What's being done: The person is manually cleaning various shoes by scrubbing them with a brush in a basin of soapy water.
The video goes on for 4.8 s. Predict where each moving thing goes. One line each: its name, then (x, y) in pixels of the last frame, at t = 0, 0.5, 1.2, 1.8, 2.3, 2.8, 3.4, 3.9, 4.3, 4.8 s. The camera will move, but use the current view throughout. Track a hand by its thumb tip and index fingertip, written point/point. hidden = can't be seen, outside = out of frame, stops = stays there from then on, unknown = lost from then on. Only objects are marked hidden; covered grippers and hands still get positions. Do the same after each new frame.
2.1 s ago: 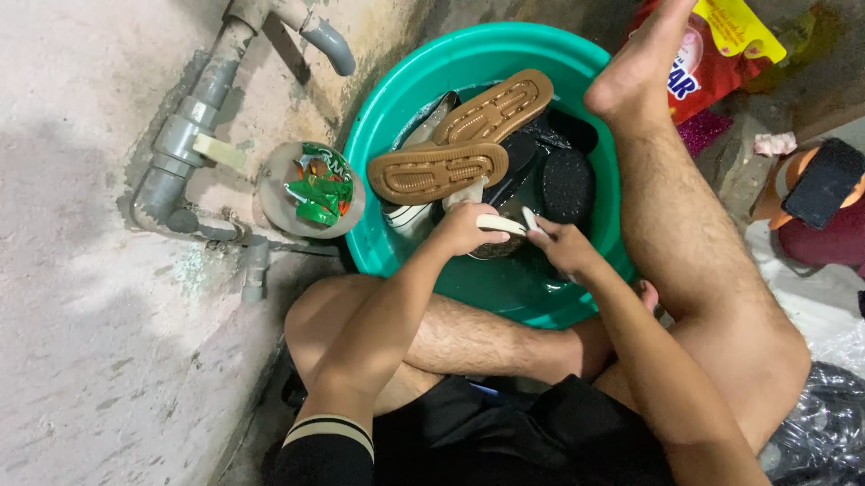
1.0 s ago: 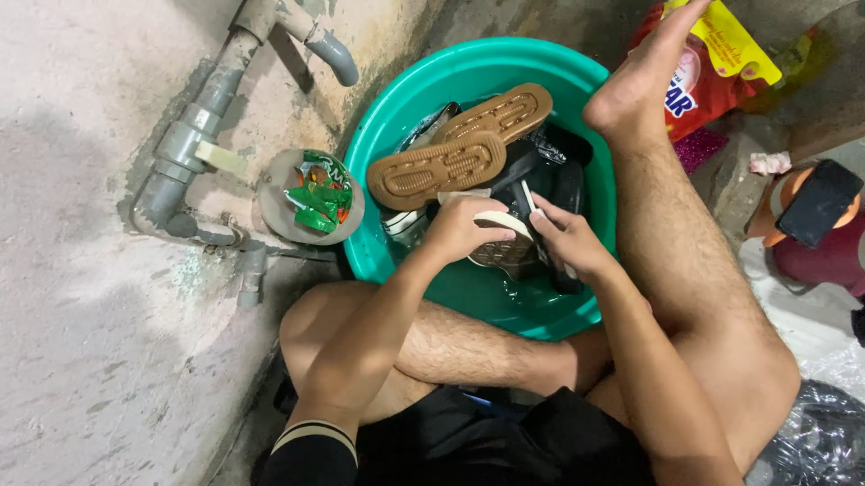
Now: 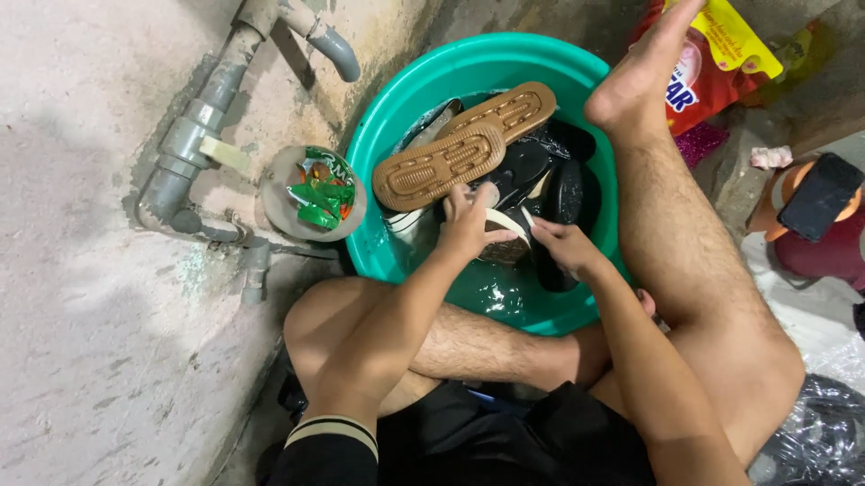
tan high-top sneaker with white sole: (497, 235) (492, 233) (498, 228) (493, 230) (488, 244) (493, 226) (500, 256) (489, 233) (500, 239) (495, 246)
white scrub brush: (528, 220) (517, 226) (512, 234) (514, 234) (498, 244) (514, 238) (512, 242) (506, 208) (517, 208) (515, 228)
left hand: (519, 236)/(493, 195) (512, 219)/(465, 212) (503, 242)/(491, 174) (497, 228)/(456, 192) (489, 239)/(462, 220) (493, 232)/(474, 198) (476, 250)/(487, 188) (484, 225)/(484, 195) (497, 230)/(495, 201) (490, 245)/(484, 213)
right hand: (535, 229)/(533, 223) (525, 237)/(523, 226) (510, 238)/(514, 229) (516, 241)/(519, 229) (490, 252)/(491, 242) (518, 249)/(521, 237) (506, 249)/(506, 239) (511, 218)/(509, 201) (518, 219)/(522, 202) (514, 238)/(518, 225)

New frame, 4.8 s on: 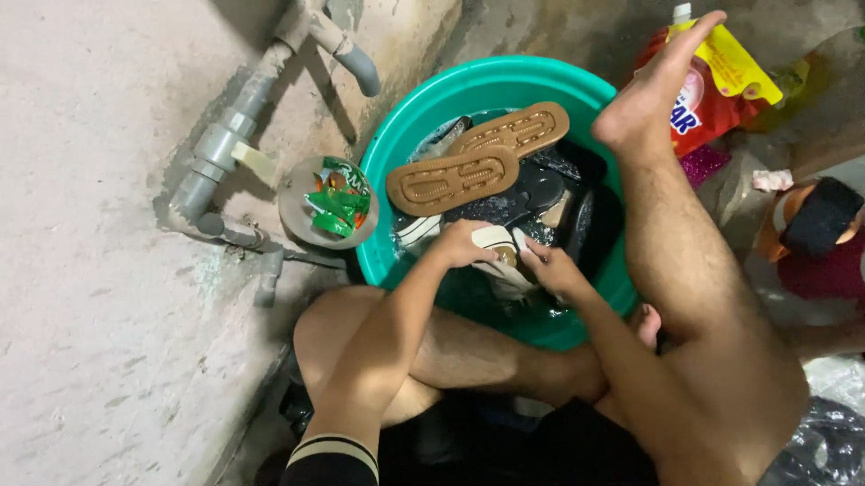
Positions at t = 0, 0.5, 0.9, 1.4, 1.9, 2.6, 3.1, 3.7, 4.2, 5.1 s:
tan high-top sneaker with white sole: (501, 261) (502, 262) (502, 258) (503, 261) (501, 260) (497, 269) (504, 267) (510, 276) (522, 286) (509, 288)
white scrub brush: (520, 243) (527, 249) (518, 237) (527, 248) (517, 238) (524, 263) (536, 272) (539, 257) (542, 251) (531, 253)
left hand: (497, 259)/(491, 228) (496, 260)/(490, 229) (498, 256)/(487, 226) (498, 258)/(489, 227) (497, 256)/(490, 227) (487, 265)/(481, 234) (502, 264)/(482, 232) (506, 271)/(494, 237) (502, 284)/(512, 244) (520, 275)/(470, 244)
right hand: (520, 253)/(523, 240) (520, 257)/(526, 247) (523, 250)/(520, 237) (519, 260)/(523, 250) (525, 247)/(524, 234) (530, 266)/(533, 257) (538, 277)/(549, 271) (544, 266)/(551, 263) (546, 259)/(548, 258) (538, 265)/(537, 268)

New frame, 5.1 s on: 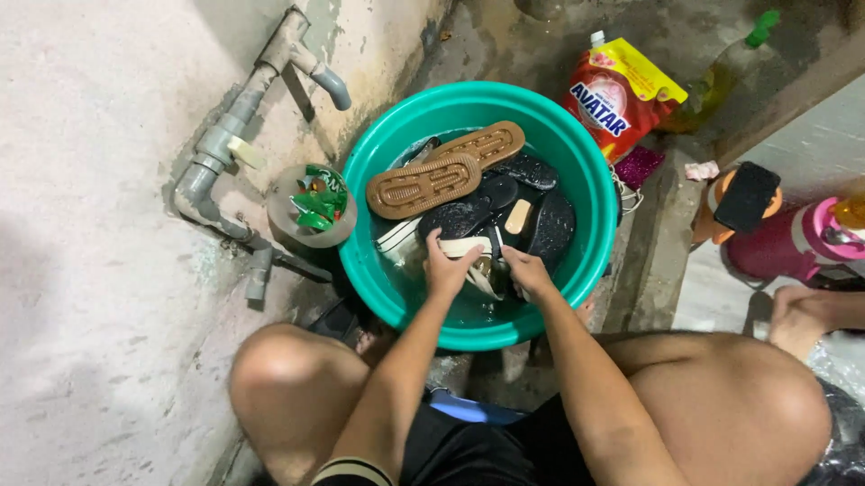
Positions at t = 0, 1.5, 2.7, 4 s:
tan high-top sneaker with white sole: (476, 265) (410, 112) (418, 102) (464, 78)
white scrub brush: (497, 242) (466, 100) (533, 60) (514, 51)
left hand: (482, 249)/(439, 231) (358, 46)/(349, 50) (392, 69)/(385, 28) (447, 59)/(447, 68)
right hand: (503, 250)/(505, 256) (473, 124)/(474, 95) (503, 97)/(531, 99) (459, 112)/(520, 86)

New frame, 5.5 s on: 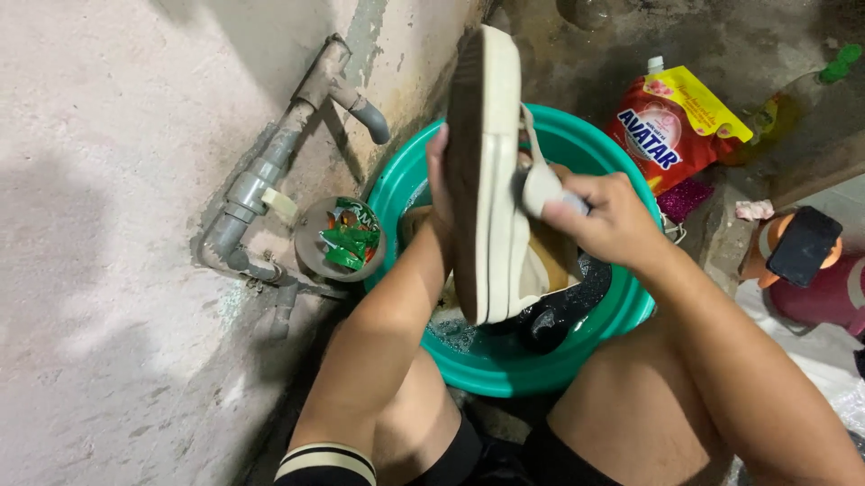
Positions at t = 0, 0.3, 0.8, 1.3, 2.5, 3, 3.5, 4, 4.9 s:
tan high-top sneaker with white sole: (503, 189) (487, 183) (473, 177) (490, 167) (500, 199) (491, 198) stops
white scrub brush: (547, 194) (540, 191) (527, 215) (552, 198) (547, 182) (529, 236) (548, 184) (515, 244) (520, 231)
left hand: (452, 134)/(509, 132) (442, 117)/(502, 118) (437, 101)/(503, 105) (468, 114)/(472, 121) (515, 137)/(512, 158) (499, 129)/(502, 156) (505, 136)/(501, 165) (511, 129)/(506, 159) (499, 125)/(495, 159)
right hand: (543, 204)/(573, 219) (530, 205)/(567, 217) (515, 229)/(557, 235) (541, 212)/(578, 235) (551, 201)/(570, 204) (533, 250)/(549, 247) (547, 205)/(579, 210) (522, 259)/(548, 252) (524, 242)/(552, 246)

